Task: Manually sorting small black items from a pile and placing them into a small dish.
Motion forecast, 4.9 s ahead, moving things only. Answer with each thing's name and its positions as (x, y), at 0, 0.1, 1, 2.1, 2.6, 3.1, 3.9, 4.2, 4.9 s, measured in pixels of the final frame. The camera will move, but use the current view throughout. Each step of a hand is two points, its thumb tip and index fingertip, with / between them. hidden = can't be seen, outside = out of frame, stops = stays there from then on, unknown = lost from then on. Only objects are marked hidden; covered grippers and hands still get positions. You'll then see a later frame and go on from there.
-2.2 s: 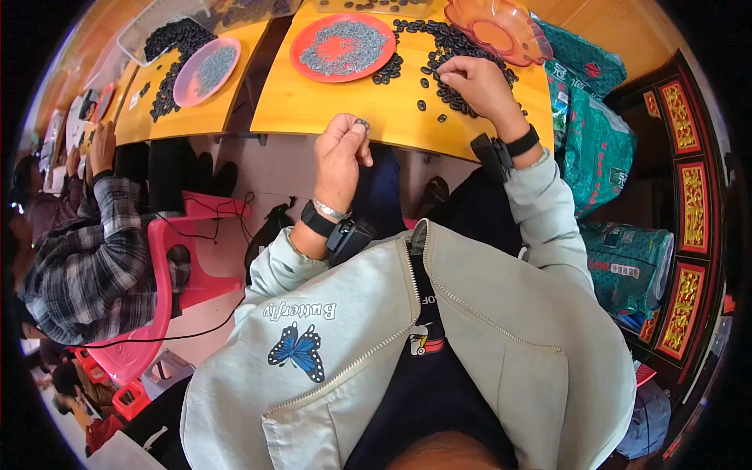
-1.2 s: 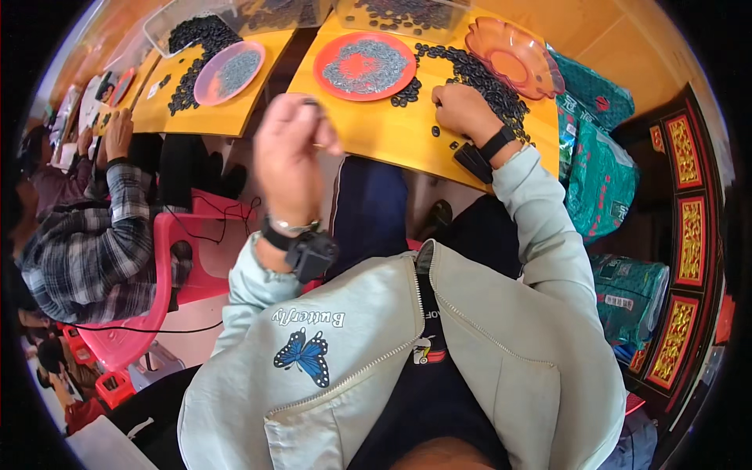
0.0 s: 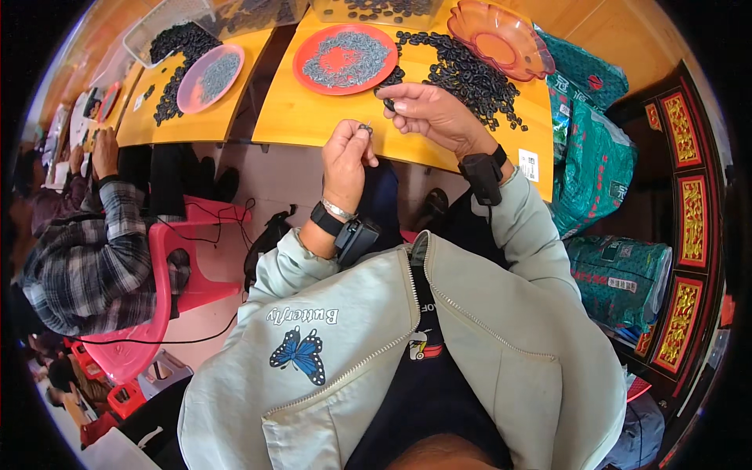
small black oval piece: (389, 105) (386, 105) (385, 106) (377, 119) (374, 120) (369, 125) (373, 130) (383, 130) (394, 141)
left hand: (362, 131)/(368, 140) (362, 130)/(368, 140) (364, 130)/(369, 139) (366, 133)/(369, 144) (367, 136)/(366, 143) (364, 134)/(367, 144) (365, 133)/(371, 143) (373, 134)/(379, 145) (391, 149)/(386, 137)
right hand: (398, 105)/(381, 96) (397, 107)/(376, 98) (394, 109)/(384, 100) (388, 115)/(378, 113) (383, 119)/(378, 113) (378, 132)/(373, 123) (379, 140)/(373, 126) (386, 141)/(382, 125) (405, 157)/(391, 134)

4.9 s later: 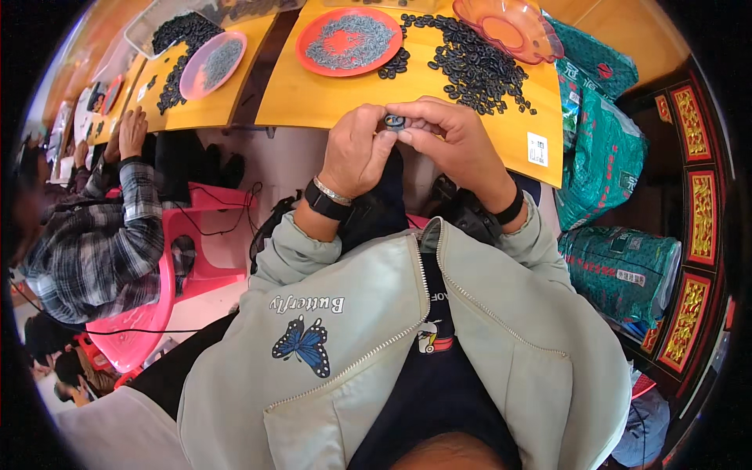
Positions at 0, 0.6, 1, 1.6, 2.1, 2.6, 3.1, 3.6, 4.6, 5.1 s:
small black oval piece: (395, 121) (400, 141) (395, 126) (392, 115) (388, 109) (391, 112) (392, 114) (409, 33) hidden hidden
left hand: (392, 130)/(387, 117) (399, 146)/(391, 137) (390, 134)/(386, 123) (386, 121)/(385, 121) (379, 114)/(384, 118) (381, 117)/(385, 123) (380, 118)/(383, 125) (366, 114)/(370, 121) (378, 115)/(381, 123) (376, 117)/(378, 114)
right hand: (407, 137)/(392, 114) (410, 155)/(394, 134) (405, 138)/(390, 117) (402, 120)/(391, 106) (397, 116)/(385, 100) (395, 117)/(388, 108) (394, 120)/(391, 112) (418, 36)/(414, 30) (400, 23)/(402, 20) (420, 48)/(419, 44)

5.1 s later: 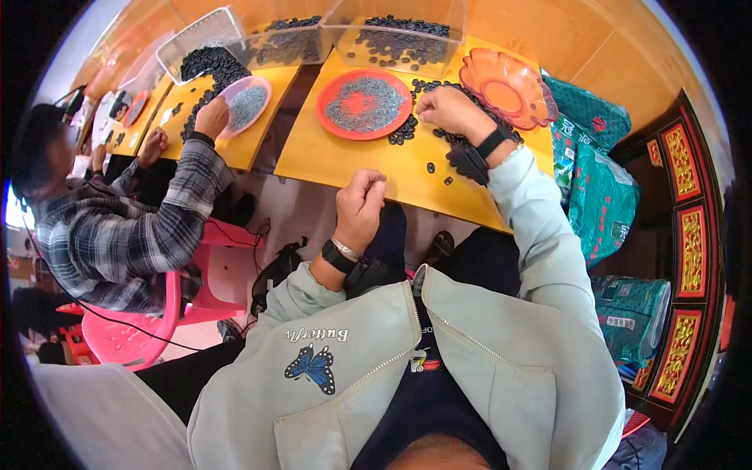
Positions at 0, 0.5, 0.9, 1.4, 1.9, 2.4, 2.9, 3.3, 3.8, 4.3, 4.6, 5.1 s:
left hand: (380, 183)/(382, 180) (384, 184)/(386, 184) (386, 187)/(388, 186) (389, 190)/(390, 189) (390, 184)/(391, 185) (389, 187)/(391, 186) (392, 184)/(392, 184) (393, 190)/(392, 189) (397, 191)/(397, 190) (394, 195)/(393, 193) stops
right hand: (423, 117)/(423, 112) (390, 113)/(389, 112) (382, 110)/(389, 105) (416, 110)/(422, 106) (417, 128)/(426, 121) (415, 110)/(420, 105) (381, 114)/(383, 113) (384, 109)/(385, 106) (375, 116)/(378, 110) (385, 105)/(386, 104) (369, 106)/(369, 103) (382, 96)/(385, 94)

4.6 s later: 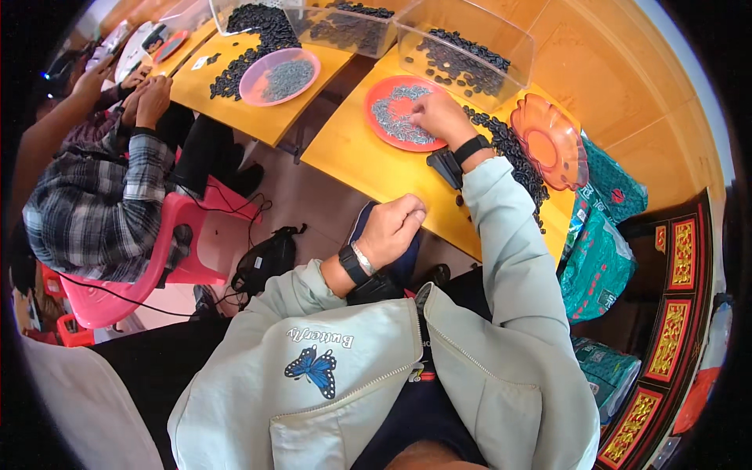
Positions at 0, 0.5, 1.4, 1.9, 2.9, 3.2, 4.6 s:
right hand: (418, 117)/(418, 113) (434, 111)/(437, 110) (452, 148)/(456, 145) (452, 149)/(456, 146) (473, 137)/(472, 134) (474, 137)/(472, 133) (446, 126)/(450, 123)

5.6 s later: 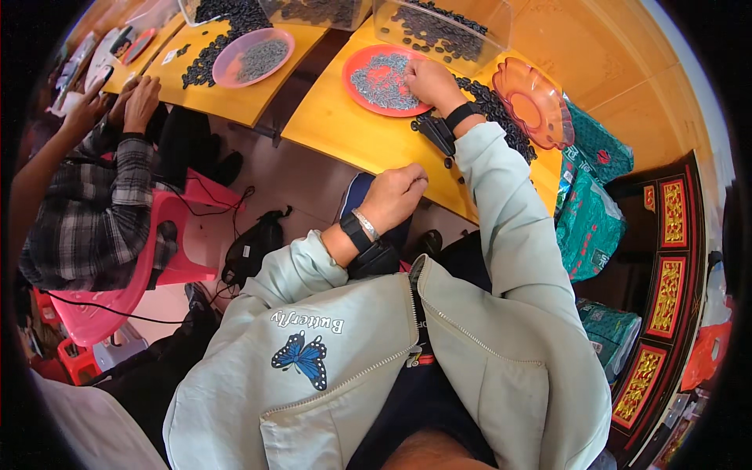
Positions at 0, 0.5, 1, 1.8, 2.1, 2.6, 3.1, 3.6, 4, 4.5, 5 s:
left hand: (423, 182)/(422, 181) (423, 182)/(422, 181) (423, 182)/(421, 181) (421, 177)/(420, 178) (406, 162)/(409, 164) (406, 158)/(416, 170) (409, 167)/(410, 177) (411, 172)/(413, 182) (410, 170)/(412, 183) (394, 158)/(398, 165) (391, 70)/(383, 68)
right hand: (408, 75)/(411, 78) (404, 75)/(414, 78) (407, 82)/(408, 80) (413, 81)/(406, 78) (425, 92)/(421, 88) (419, 162)/(414, 159) (420, 174)/(419, 170) (424, 175)/(425, 174) (424, 174)/(424, 174) (466, 150)/(465, 148) (485, 166)/(486, 160)

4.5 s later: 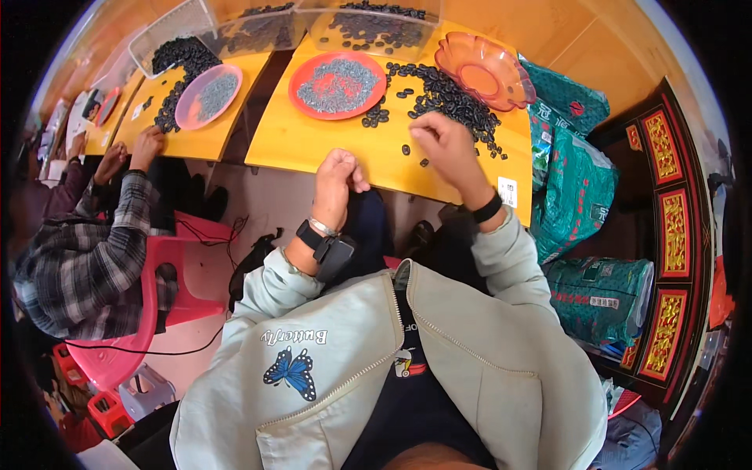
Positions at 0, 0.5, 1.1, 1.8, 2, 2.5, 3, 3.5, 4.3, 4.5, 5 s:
red plate of small metal parts: (337, 86) (337, 86) (337, 87) (319, 95) (317, 97) (318, 95) (321, 95) stops
left hand: (350, 158)/(356, 163) (333, 77)/(326, 76) (291, 88)/(285, 83) (274, 110)/(270, 95) (273, 113)/(269, 99) (271, 112)/(270, 99) (276, 115)/(274, 101) (270, 113)/(265, 103) (337, 142)/(344, 145) (340, 144)/(346, 148) (344, 158)/(349, 164)
right hand: (417, 131)/(417, 130) (446, 143)/(447, 138) (414, 77)/(409, 77) (407, 80)/(402, 79) (387, 72)/(379, 69) (387, 75)/(384, 71) (381, 78)/(382, 79) (392, 72)/(391, 73) (355, 144)/(347, 142) (356, 143)/(349, 137) (356, 158)/(354, 157)

